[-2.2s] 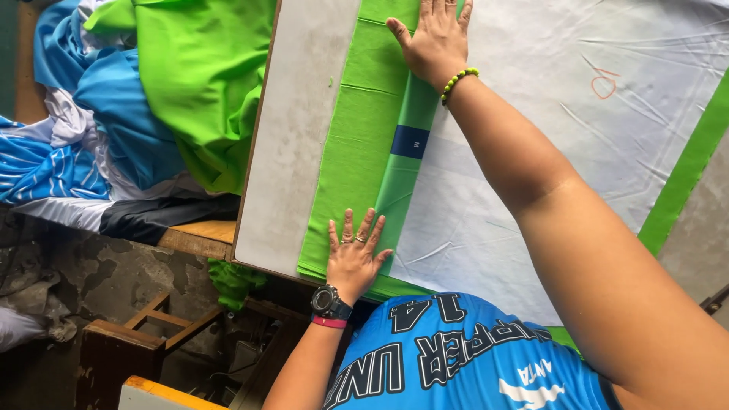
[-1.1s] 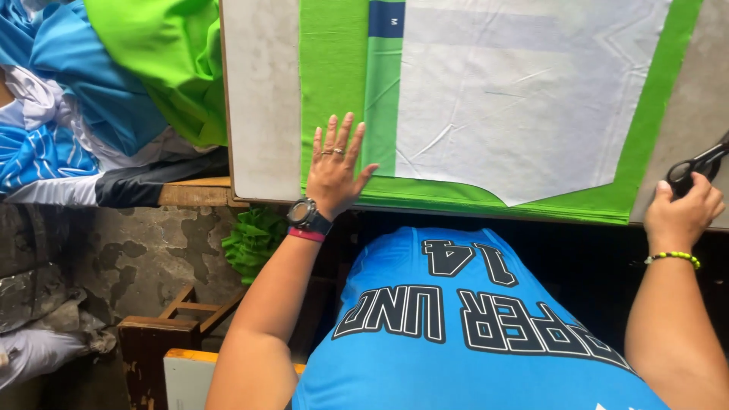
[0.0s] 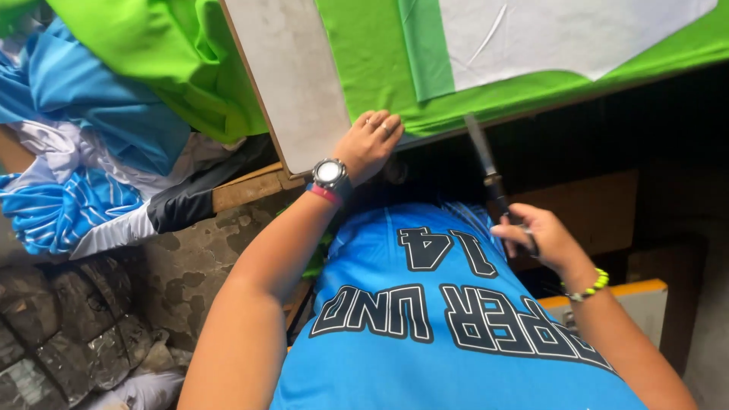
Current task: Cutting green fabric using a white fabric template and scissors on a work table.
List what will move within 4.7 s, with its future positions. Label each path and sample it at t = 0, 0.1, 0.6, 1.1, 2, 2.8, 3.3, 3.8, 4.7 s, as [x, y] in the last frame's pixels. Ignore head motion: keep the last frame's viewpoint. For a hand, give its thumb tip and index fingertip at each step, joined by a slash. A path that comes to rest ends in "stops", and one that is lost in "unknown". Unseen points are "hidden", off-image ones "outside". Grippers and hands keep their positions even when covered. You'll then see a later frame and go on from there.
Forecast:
black tailor scissors: [493, 182] [466, 202] [427, 169] [426, 164] [416, 122] [405, 66] [399, 38] [390, 5] outside
right hand: [497, 229]/[503, 229] [470, 249]/[478, 245] [419, 217]/[427, 207] [422, 210]/[428, 213] [413, 173]/[422, 180] [404, 119]/[411, 130] [396, 92]/[402, 102] [390, 64]/[397, 73] outside/[383, 7]

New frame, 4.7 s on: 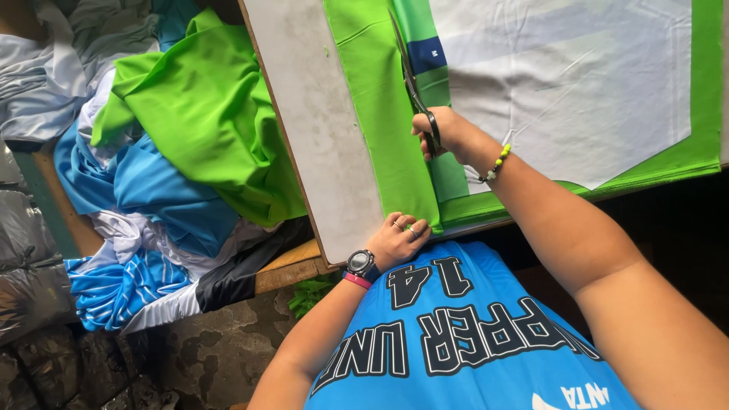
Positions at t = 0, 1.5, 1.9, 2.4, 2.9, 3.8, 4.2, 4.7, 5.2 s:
black tailor scissors: [411, 83] [389, 1] outside outside [394, 4] [618, 84] [571, 85] [556, 123] [559, 87]
left hand: [428, 232]/[429, 232] [416, 235]/[430, 230] [411, 231]/[430, 231] [422, 242]/[429, 231] [421, 226]/[420, 218] outside outside outside outside
right hand: [409, 127]/[417, 133] [391, 45]/[394, 52] [385, 20]/[386, 26] outside/[386, 9] [395, 50]/[404, 66] [610, 145]/[600, 153] [570, 137]/[565, 141] [554, 171]/[549, 169] [538, 135]/[540, 138]

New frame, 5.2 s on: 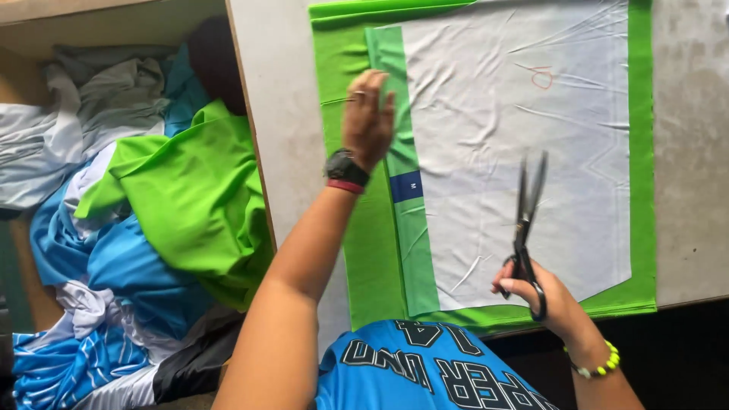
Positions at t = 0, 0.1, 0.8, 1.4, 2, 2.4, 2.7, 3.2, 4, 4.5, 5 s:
black tailor scissors: [521, 241] [474, 212] [382, 141] [377, 105] [370, 81] [368, 63] [367, 59] [497, 225] [589, 257] [575, 324] [530, 324]
wide green fabric strip: [364, 211] [364, 211] [364, 211] [364, 211] [364, 211] [364, 211] [364, 211] [331, 285] hidden hidden hidden
left hand: [398, 100]/[390, 78] [372, 107]/[354, 82] [347, 103]/[351, 83] [359, 101]/[355, 84] [357, 101]/[355, 83] [356, 102]/[354, 84] [356, 103]/[353, 87] [319, 288]/[323, 277] outside [446, 287]/[447, 272] [519, 293]/[514, 285]
right hand: [502, 281]/[503, 281] [462, 262]/[465, 262] [382, 180]/[388, 187] [374, 141]/[382, 148] [366, 111]/[374, 121] [363, 98]/[372, 107] [361, 91]/[371, 99] [491, 260]/[499, 276] [592, 265]/[577, 265] [568, 364]/[575, 372] [531, 370]/[530, 369]

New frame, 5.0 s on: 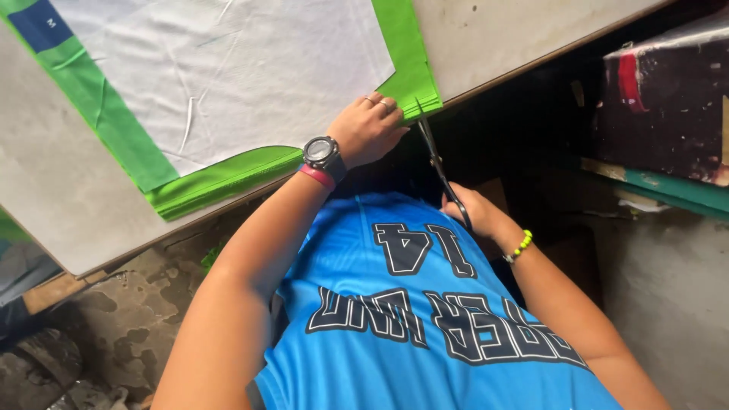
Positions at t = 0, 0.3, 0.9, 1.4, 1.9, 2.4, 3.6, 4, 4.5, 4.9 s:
black tailor scissors: [436, 162] [433, 145] [428, 128] [425, 123] [416, 102] [405, 74] [384, 16] outside outside outside
left hand: [404, 124]/[396, 115] [379, 96]/[367, 76] [377, 96]/[368, 73] [377, 94]/[366, 75] stops
right hand: [442, 209]/[444, 209] [434, 193]/[442, 192] [432, 180]/[439, 183] [428, 172]/[436, 179] [418, 151]/[426, 160] [409, 128]/[416, 137] [388, 70]/[398, 83] [376, 45]/[386, 55] [363, 8]/[376, 20] outside/[370, 6]

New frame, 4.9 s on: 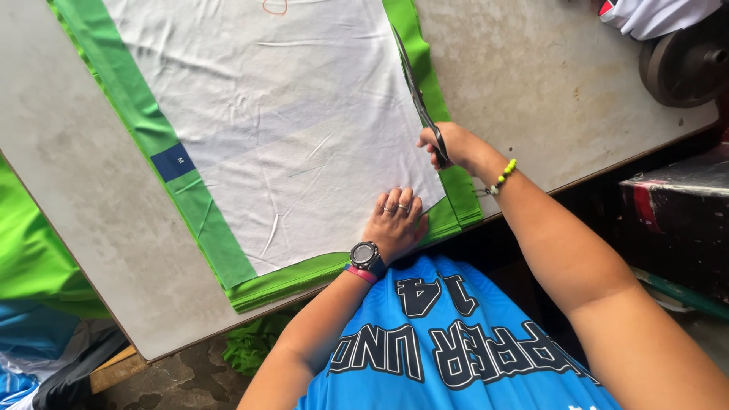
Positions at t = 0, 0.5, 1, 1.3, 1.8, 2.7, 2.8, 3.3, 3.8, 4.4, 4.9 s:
black tailor scissors: [418, 97] [411, 83] [404, 56] [398, 36] [391, 26] outside outside outside outside outside outside
right hand: [416, 139]/[422, 147] [412, 121]/[422, 129] [402, 97]/[413, 103] [393, 78]/[406, 89] [388, 65]/[402, 78] [371, 29]/[383, 36] [372, 27]/[383, 34] [365, 2]/[373, 5] outside outside outside

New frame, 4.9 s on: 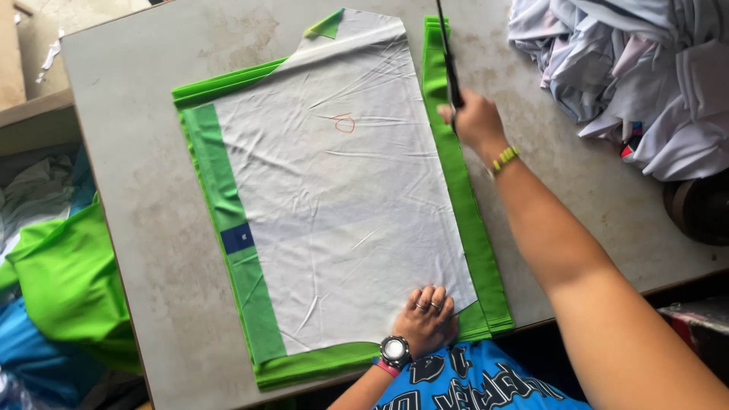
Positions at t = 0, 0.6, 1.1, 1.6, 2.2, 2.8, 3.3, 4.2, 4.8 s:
black tailor scissors: [451, 71] [485, 198] [430, 297] [173, 397] outside [625, 312] [575, 262] [538, 265] [506, 275]
narrow green fabric strip: [460, 188] [526, 270] outside hidden hidden hidden hidden hidden hidden
left hand: [455, 314]/[450, 298] [473, 323]/[462, 299] [361, 384]/[362, 373] [74, 374]/[52, 385] outside [512, 373]/[492, 352] [500, 323]/[492, 314] [491, 317]/[484, 308] [481, 325]/[475, 315]
right hand: [439, 111]/[445, 111] [510, 247]/[520, 237] [449, 352]/[448, 340] outside outside [697, 367]/[728, 362] [633, 290]/[638, 277] [584, 282]/[590, 273] [551, 295]/[558, 286]

